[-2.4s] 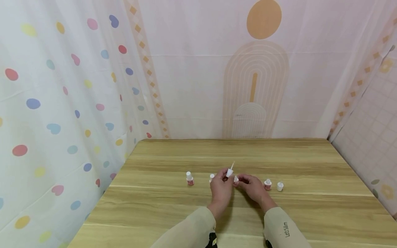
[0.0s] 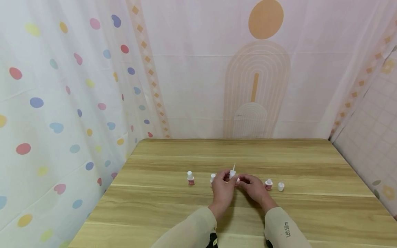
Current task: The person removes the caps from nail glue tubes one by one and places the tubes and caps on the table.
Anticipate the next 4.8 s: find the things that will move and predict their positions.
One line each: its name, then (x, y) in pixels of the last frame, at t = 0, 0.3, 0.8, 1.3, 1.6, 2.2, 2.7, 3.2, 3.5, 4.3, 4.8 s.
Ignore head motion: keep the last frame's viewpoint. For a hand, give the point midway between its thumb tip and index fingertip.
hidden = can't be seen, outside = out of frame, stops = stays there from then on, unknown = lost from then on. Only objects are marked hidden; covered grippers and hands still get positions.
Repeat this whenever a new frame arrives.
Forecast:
white glue cap with brush: (233, 174) (232, 173) (232, 174) (233, 174) (233, 175) (234, 176) (234, 179) (234, 184) (235, 188) (236, 192) (237, 194)
left hand: (225, 173) (225, 172) (226, 172) (226, 173) (226, 174) (227, 175) (228, 179) (227, 185) (228, 189) (228, 194) (229, 196)

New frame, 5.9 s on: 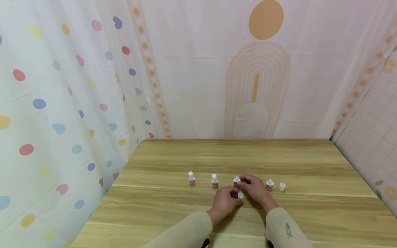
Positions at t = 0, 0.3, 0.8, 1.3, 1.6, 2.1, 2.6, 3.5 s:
left hand: (232, 198) (232, 198) (232, 199) (232, 198) (232, 198) (230, 196) (222, 192) (204, 178)
right hand: (228, 180) (227, 180) (228, 181) (229, 180) (229, 180) (233, 179) (232, 171) (221, 156)

